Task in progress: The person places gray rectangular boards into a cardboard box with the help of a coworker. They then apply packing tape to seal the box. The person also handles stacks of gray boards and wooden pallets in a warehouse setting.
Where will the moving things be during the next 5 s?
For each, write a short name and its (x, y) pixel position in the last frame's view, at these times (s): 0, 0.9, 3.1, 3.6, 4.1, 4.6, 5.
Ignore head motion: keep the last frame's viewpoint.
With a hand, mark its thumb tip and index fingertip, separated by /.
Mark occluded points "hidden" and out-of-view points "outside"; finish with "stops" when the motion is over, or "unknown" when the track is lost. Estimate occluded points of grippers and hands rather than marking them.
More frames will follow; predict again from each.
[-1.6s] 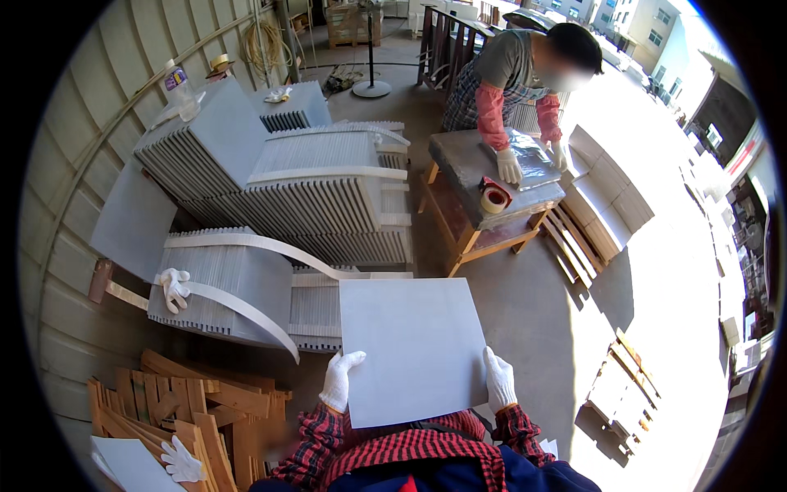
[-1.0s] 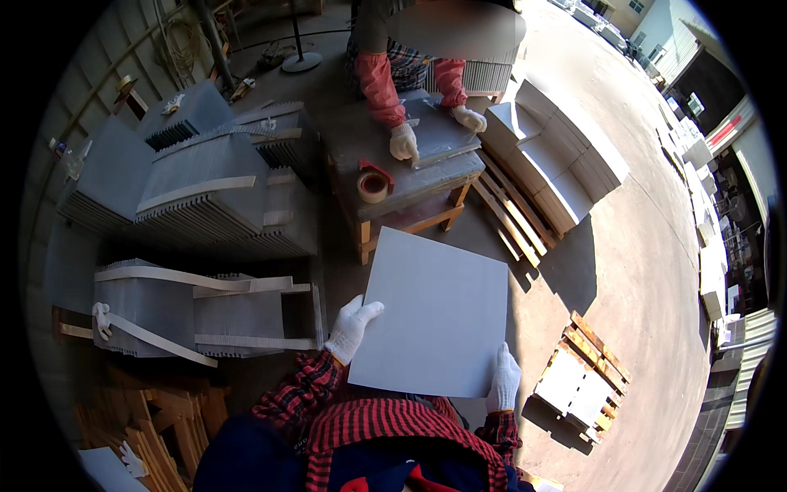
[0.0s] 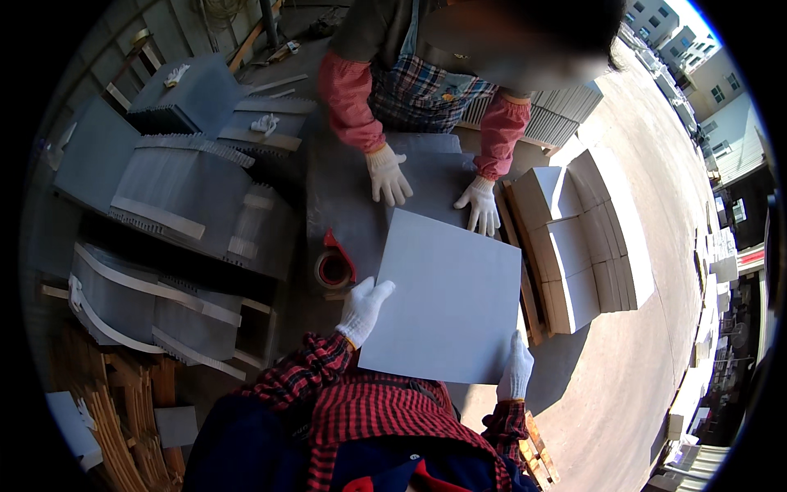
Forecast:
gray square board: (445, 299) (436, 203) (438, 188) stops
left hand: (388, 282)/(386, 289) (393, 205)/(382, 213) unknown
right hand: (519, 331)/(504, 332) (497, 212)/(487, 222) (471, 316)/(474, 309) (398, 334)/(402, 322) (323, 330)/(325, 326) (232, 307)/(238, 304) (131, 296)/(135, 288)

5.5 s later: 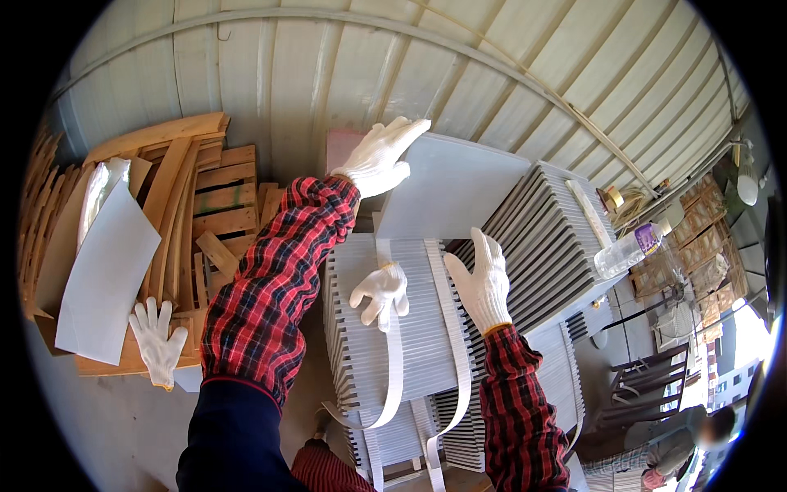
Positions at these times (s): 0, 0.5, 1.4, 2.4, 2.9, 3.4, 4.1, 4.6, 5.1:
gray square board: (449, 188) (447, 196) (456, 218) (473, 289) (496, 482) outside outside outside outside
left hand: (406, 164)/(428, 126) (423, 163)/(431, 130) (421, 148)/(430, 132) (421, 152)/(427, 131) (437, 454)/(453, 458) outside outside outside outside
right hand: (455, 260)/(482, 235) (455, 183)/(472, 147) (485, 206)/(486, 177) (548, 304)/(555, 295) outside outside outside outside outside

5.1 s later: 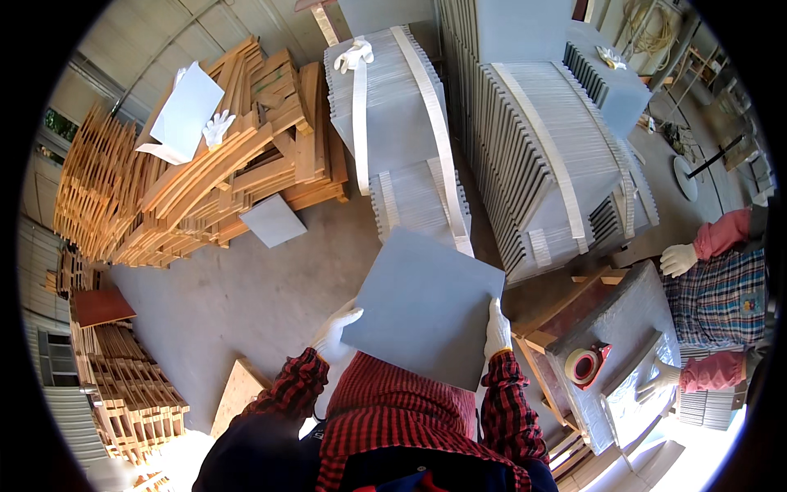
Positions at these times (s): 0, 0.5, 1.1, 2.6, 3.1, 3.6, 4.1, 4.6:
gray square board: (424, 307) (412, 248) (400, 228) (402, 225) (395, 229) (410, 247) (467, 366) (550, 447)
loose white work glove: (354, 55) (354, 55) (354, 57) (413, 257) (413, 215) (423, 212) stops
left hand: (359, 310)/(370, 297) (355, 246)/(369, 244) (357, 245)/(369, 241) (351, 235)/(366, 236) (348, 231)/(364, 233) (365, 248)/(369, 243) (400, 366)/(405, 344) (528, 412)/(523, 404)
right hand: (498, 296)/(480, 305) (467, 234)/(473, 252) (353, 56)/(362, 41) (411, 263)/(409, 248) (411, 214)/(412, 201) (466, 256)/(469, 272) (504, 423)/(487, 422) outside/(535, 480)

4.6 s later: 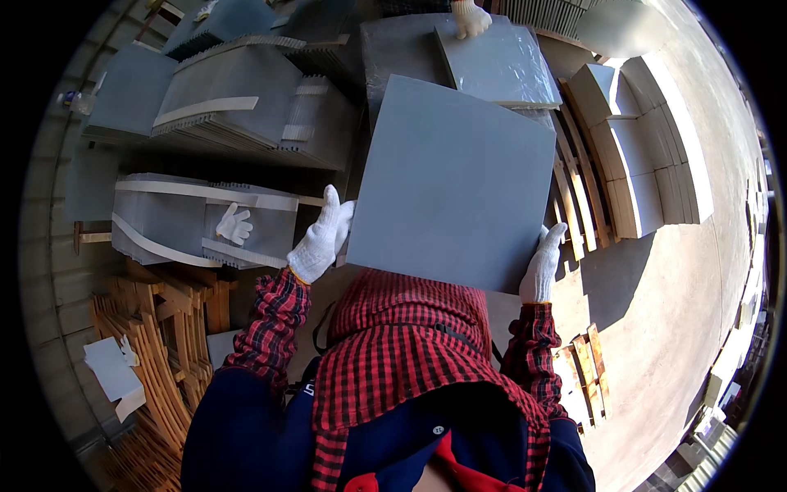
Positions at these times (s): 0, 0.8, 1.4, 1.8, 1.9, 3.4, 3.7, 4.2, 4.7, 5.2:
gray square board: (453, 184) (534, 82) (559, 76) (548, 71) (540, 57) (496, 66) (495, 68) (494, 63) (470, 38) (450, 14)
stack of gray boards: (494, 68) (494, 68) (494, 68) (494, 68) (494, 68) (494, 68) (494, 68) (495, 57) (482, 24) (459, 3)
left hand: (346, 200)/(368, 201) (440, 58)/(465, 75) (467, 15)/(487, 31) (456, 37)/(467, 42) (464, 33)/(461, 23) (463, 75)/(431, 78) (465, 78)/(433, 81) (459, 73)/(429, 83) (461, 72)/(437, 70) (470, 20)/(498, 17)
right hand: (562, 226)/(529, 219) (621, 164)/(595, 155) (631, 75)/(622, 72) (616, 74)/(600, 63) (609, 71)/(593, 58) (546, 75)/(545, 74) (557, 77)/(555, 86) (548, 75)/(541, 89) (503, 50)/(523, 44) (456, 42)/(491, 29)

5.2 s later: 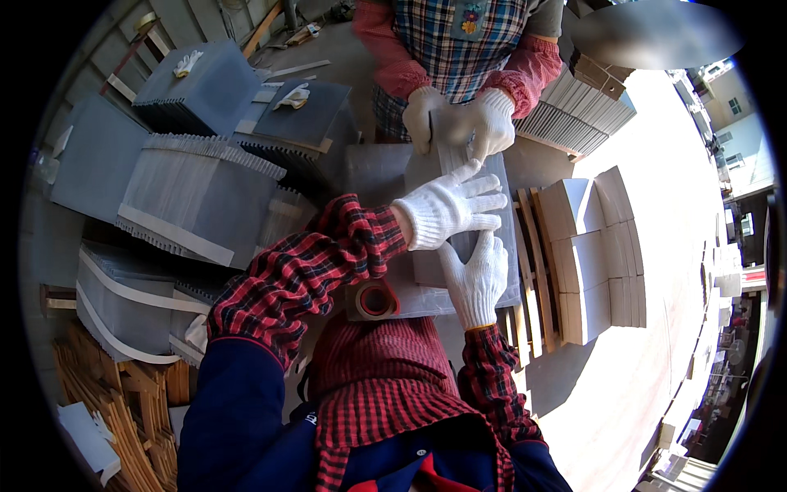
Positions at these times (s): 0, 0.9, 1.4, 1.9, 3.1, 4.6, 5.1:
gray square board: (445, 203) (444, 240) (433, 245) (440, 250) hidden (455, 219) (455, 219)
stack of gray boards: (460, 203) (482, 254) (452, 261) (454, 268) hidden (469, 221) (469, 221)
white cardboard box: hidden outside outside outside outside outside (493, 448)
left hand: (465, 218)/(496, 219) (433, 223)/(477, 226) (420, 208)/(472, 207) (440, 229)/(483, 204) outside outside (448, 474)/(482, 469)
right hand: (444, 246)/(484, 225) (478, 264)/(462, 239) (460, 322)/(442, 307) outside outside/(382, 490) outside outside

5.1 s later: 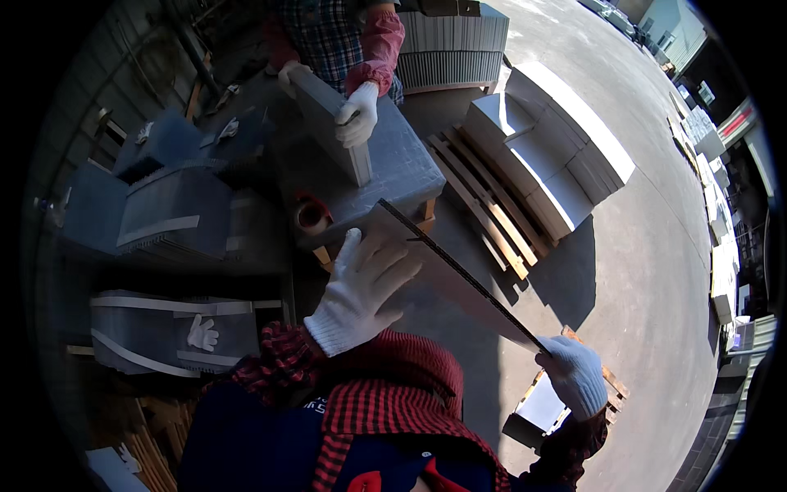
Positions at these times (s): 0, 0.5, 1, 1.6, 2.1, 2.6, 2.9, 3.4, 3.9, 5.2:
white cardboard box: (449, 277) (384, 190) (391, 159) (401, 146) (391, 164) (381, 177) (386, 182) (381, 181) (378, 196) (377, 168)
left hand: (399, 311)/(414, 267) (297, 163)/(279, 113) (330, 107)/(324, 101) (329, 125)/(333, 117) (337, 155)/(336, 113) (314, 144)/(312, 143) (312, 147)/(314, 156) (303, 138)/(304, 151) (301, 149)/(299, 164) (336, 176)/(332, 124)
right hand: (545, 363)/(542, 355) (506, 134)/(496, 130) (470, 81)/(467, 83) (437, 96)/(436, 94) (427, 140)/(425, 105) (438, 106)/(437, 115) (442, 115)/(444, 126) (442, 114)/(424, 116) (466, 125)/(438, 105) (441, 95)/(430, 79)

